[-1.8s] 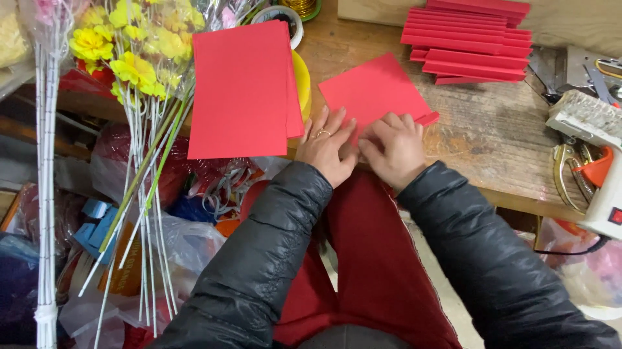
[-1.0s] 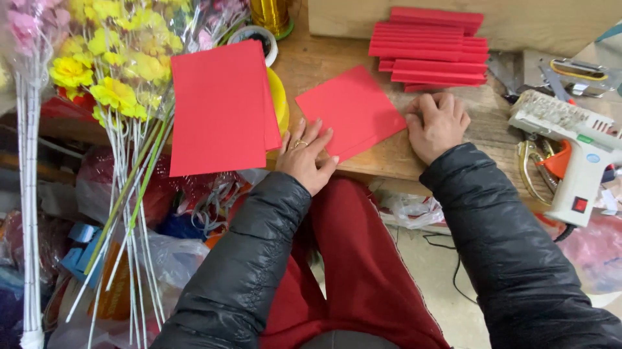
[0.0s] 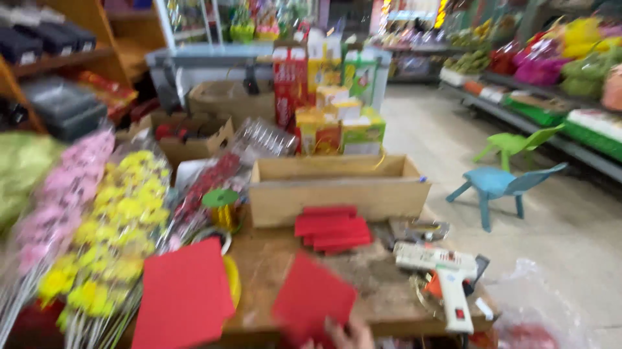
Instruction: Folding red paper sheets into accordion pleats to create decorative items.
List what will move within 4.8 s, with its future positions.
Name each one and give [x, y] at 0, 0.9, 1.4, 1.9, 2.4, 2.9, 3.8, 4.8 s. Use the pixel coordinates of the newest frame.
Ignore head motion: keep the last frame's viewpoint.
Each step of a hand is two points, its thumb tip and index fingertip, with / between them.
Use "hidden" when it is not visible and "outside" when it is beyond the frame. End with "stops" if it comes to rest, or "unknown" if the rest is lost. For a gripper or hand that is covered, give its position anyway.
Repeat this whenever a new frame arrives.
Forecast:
partly pleated red paper sheet: [313, 301] [297, 282] stops
left hand: [311, 344]/[302, 318] [288, 312]/[290, 301] [294, 311]/[291, 306] [296, 314]/[292, 310] [279, 319]/[282, 303] [274, 321]/[279, 302] [278, 329]/[291, 317] [284, 343]/[292, 314]
right hand: [334, 299]/[332, 286] [321, 302]/[318, 296] [322, 298]/[324, 292] [322, 298]/[323, 293] [312, 305]/[299, 305] [298, 327]/[290, 313] [338, 302]/[329, 291] [332, 312]/[327, 295]

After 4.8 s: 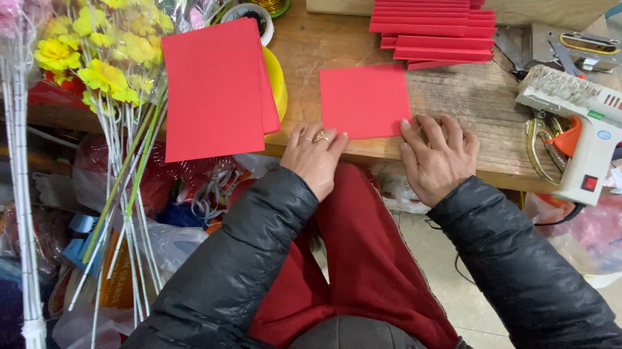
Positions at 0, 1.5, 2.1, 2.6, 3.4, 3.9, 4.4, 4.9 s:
partly pleated red paper sheet: [364, 102] [349, 212] [391, 263] outside outside [409, 320] outside [410, 315]
left hand: [333, 164]/[347, 136] [337, 169]/[316, 120] [335, 272]/[322, 261] outside outside outside outside outside/[332, 346]
right hand: [403, 145]/[401, 122] [390, 181]/[386, 170] [456, 232]/[464, 211] outside outside outside outside/[475, 341] [461, 326]/[447, 306]

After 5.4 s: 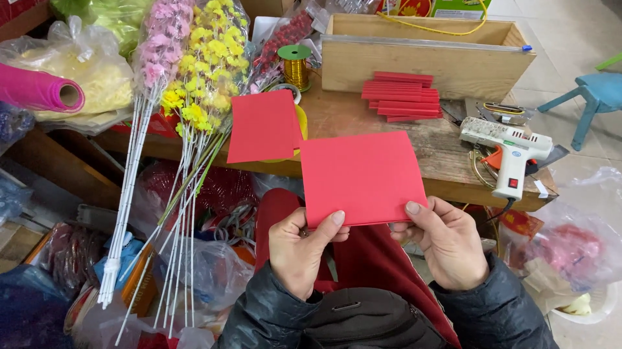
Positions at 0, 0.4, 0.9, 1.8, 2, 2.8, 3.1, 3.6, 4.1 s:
partly pleated red paper sheet: [362, 179] [363, 173] [360, 177] [359, 180] [359, 175] [340, 173] [355, 174] [380, 166] [359, 178]
left hand: [338, 217]/[338, 209] [339, 218]/[335, 214] [350, 227]/[341, 214] [351, 223]/[334, 209] [353, 224]/[338, 213] [349, 224]/[328, 208] [361, 226]/[341, 211] [353, 225]/[337, 216] [358, 224]/[356, 217]
right hand: [411, 207]/[407, 212] [410, 210]/[420, 218] [399, 217]/[404, 211] [387, 215]/[406, 187] [362, 223]/[366, 209] [441, 188]/[453, 175] [375, 211]/[374, 213] [385, 200]/[388, 200] [371, 217]/[376, 218]

